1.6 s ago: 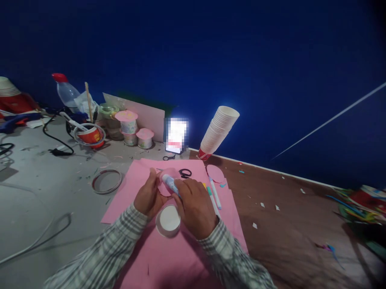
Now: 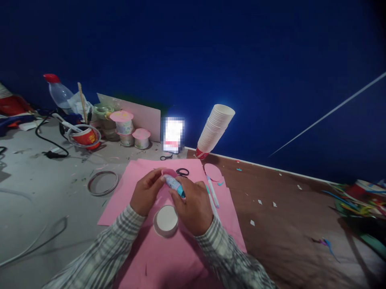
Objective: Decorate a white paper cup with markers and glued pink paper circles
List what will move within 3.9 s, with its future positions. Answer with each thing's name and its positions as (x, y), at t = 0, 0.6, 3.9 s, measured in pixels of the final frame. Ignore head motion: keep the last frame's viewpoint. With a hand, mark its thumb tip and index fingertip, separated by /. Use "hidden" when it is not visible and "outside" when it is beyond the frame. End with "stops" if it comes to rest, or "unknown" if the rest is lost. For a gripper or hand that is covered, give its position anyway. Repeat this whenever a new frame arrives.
pink paper circle: (167, 176) (157, 177) (163, 176)
left hand: (167, 178)/(166, 169) (155, 170)/(158, 170) (145, 177)/(165, 165)
right hand: (170, 189)/(174, 178) (180, 184)/(179, 176) (175, 188)/(173, 178)

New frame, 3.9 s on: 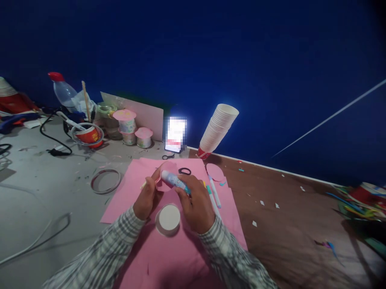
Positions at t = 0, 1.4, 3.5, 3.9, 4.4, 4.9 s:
blue and white glue stick: (176, 182) (181, 180) (179, 183) (177, 186) (174, 180) (190, 174)
left hand: (148, 176)/(168, 164) (163, 172)/(165, 168) unknown
right hand: (177, 188)/(175, 177) (182, 183)/(183, 174) (176, 187)/(179, 177) (173, 189)/(176, 180) (174, 186)/(174, 178) (192, 181)/(182, 176)

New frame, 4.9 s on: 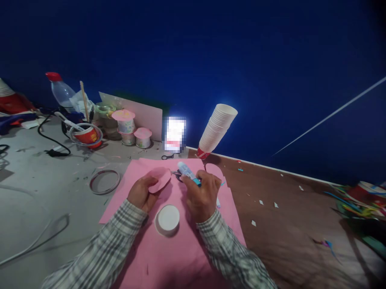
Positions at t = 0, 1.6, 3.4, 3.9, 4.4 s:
blue and white glue stick: (189, 174) (189, 179) (199, 170) (198, 167) (197, 168)
pink paper circle: (159, 179) (161, 176) (164, 177) (166, 179) (167, 175)
left hand: (160, 179)/(165, 169) (161, 173)/(161, 164) (163, 173)/(166, 167) (165, 176)/(170, 170) (168, 178)/(172, 170)
right hand: (191, 181)/(181, 176) (187, 180)/(188, 172) (195, 177)/(197, 173) (194, 173)/(197, 171) (197, 177)/(196, 172)

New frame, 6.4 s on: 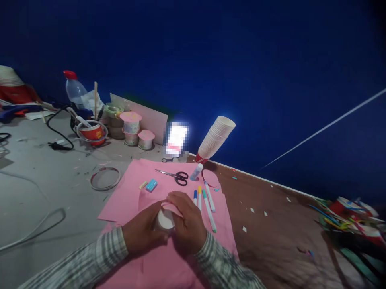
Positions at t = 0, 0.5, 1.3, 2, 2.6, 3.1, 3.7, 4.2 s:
pink paper circle: (172, 209) (166, 217) (166, 217) (164, 219) (165, 219) (166, 217) (166, 208) (169, 193)
short white paper cup: (165, 222) hidden hidden hidden hidden hidden (166, 216) (168, 201)
left hand: (172, 236)/(177, 207) (175, 235)/(178, 203) (168, 232)/(171, 199) (168, 233)/(174, 204) (167, 232)/(173, 204) (166, 254)/(160, 197) (169, 222)/(163, 191) (173, 209)/(161, 174)
right hand: (173, 209)/(164, 199) (166, 241)/(168, 202) (159, 226)/(164, 197) (156, 228)/(157, 201) (157, 226)/(159, 202) (159, 224)/(162, 197) (196, 202)/(198, 188) (198, 210)/(197, 195)

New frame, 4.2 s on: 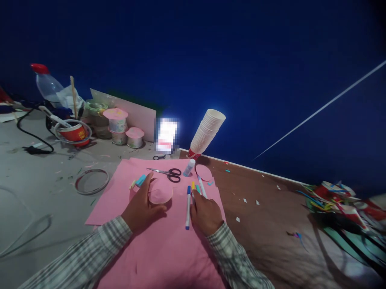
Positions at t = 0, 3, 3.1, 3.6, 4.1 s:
white marker with yellow ends: (195, 197) (181, 217) (177, 208) (197, 199) (208, 195)
yellow marker cap: (194, 186) (120, 178) hidden hidden hidden
left hand: (166, 208)/(152, 173) (114, 178)/(121, 176) (127, 171)/(132, 173) (144, 204)/(147, 198) (157, 211)/(154, 186)
right hand: (191, 206)/(191, 191) (179, 226)/(163, 226) (182, 206)/(168, 202) (200, 195)/(193, 180) (194, 204)/(200, 191)

